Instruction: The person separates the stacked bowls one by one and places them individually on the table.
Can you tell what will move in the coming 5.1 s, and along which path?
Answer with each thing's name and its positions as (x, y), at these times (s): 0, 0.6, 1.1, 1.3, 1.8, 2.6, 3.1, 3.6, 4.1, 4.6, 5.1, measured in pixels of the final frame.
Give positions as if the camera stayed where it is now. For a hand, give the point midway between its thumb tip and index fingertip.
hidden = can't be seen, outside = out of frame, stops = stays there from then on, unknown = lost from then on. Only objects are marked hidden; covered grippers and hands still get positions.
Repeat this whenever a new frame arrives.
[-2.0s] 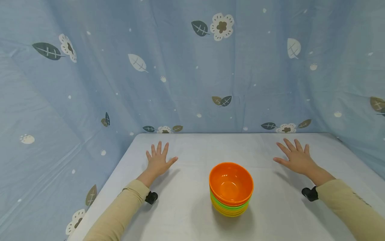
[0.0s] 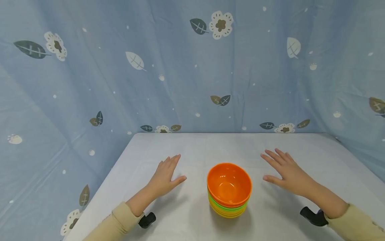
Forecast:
orange plastic bowl: (229, 184) (229, 184) (229, 184) (229, 184) (229, 184) (229, 183) (229, 182) (230, 180) (233, 175) (239, 170) (248, 165)
left hand: (181, 168) (198, 180) (208, 185) (211, 186) (215, 187) (217, 192) stops
right hand: (262, 168) (256, 171) (249, 176) (246, 179) (239, 182) (234, 182) (234, 181) (236, 179) (239, 175) (246, 170) (255, 166)

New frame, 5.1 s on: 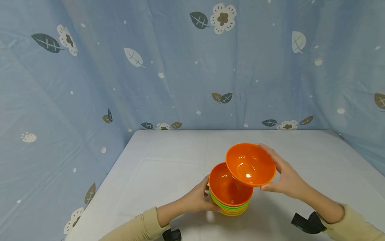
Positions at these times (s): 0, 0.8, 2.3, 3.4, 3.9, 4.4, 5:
orange plastic bowl: (251, 165) (262, 159) (278, 149) (286, 147) (288, 148) (289, 149) (293, 150)
right hand: (258, 166) (270, 161) (288, 151) (296, 149) (297, 149) (299, 149) (302, 151)

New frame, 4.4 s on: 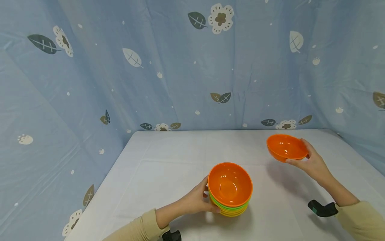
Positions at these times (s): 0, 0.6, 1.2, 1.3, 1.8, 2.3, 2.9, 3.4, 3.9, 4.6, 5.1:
orange plastic bowl: (288, 149) (291, 149) (294, 150) (295, 150) (297, 150) stops
right hand: (297, 149) (301, 150) (304, 151) (305, 151) (307, 151) (308, 148) (308, 147) (307, 147) (306, 148) (303, 151) (309, 150)

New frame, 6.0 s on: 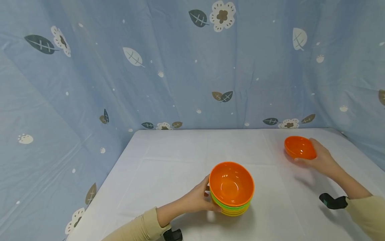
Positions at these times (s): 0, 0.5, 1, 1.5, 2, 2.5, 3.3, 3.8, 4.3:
right hand: (304, 148) (296, 151) (282, 157) (273, 160) (263, 165) (254, 171) (240, 181) (237, 185) (236, 185)

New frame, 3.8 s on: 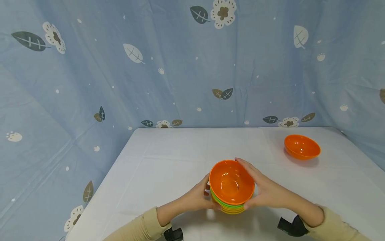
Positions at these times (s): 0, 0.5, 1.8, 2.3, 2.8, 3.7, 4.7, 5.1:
orange plastic bowl: (232, 182) (232, 183) (237, 163) (240, 154) (240, 148) (240, 145) (237, 147) (236, 149)
right hand: (237, 183) (236, 182) (243, 162) (244, 153) (245, 147) (244, 144) (241, 146) (240, 147)

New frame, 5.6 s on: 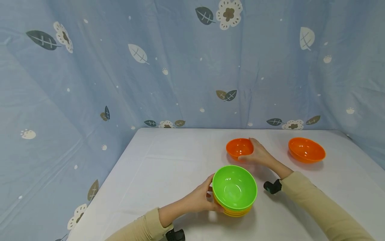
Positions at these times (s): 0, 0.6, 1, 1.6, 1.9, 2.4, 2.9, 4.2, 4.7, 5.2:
left hand: (222, 192) (222, 192) (222, 192) (222, 191) (222, 191) (221, 190) (220, 188) (221, 182) (224, 185) (226, 185)
right hand: (244, 148) (244, 146) (244, 145) (244, 144) (244, 145) (248, 148) (252, 156) (250, 186) (246, 193) (246, 192)

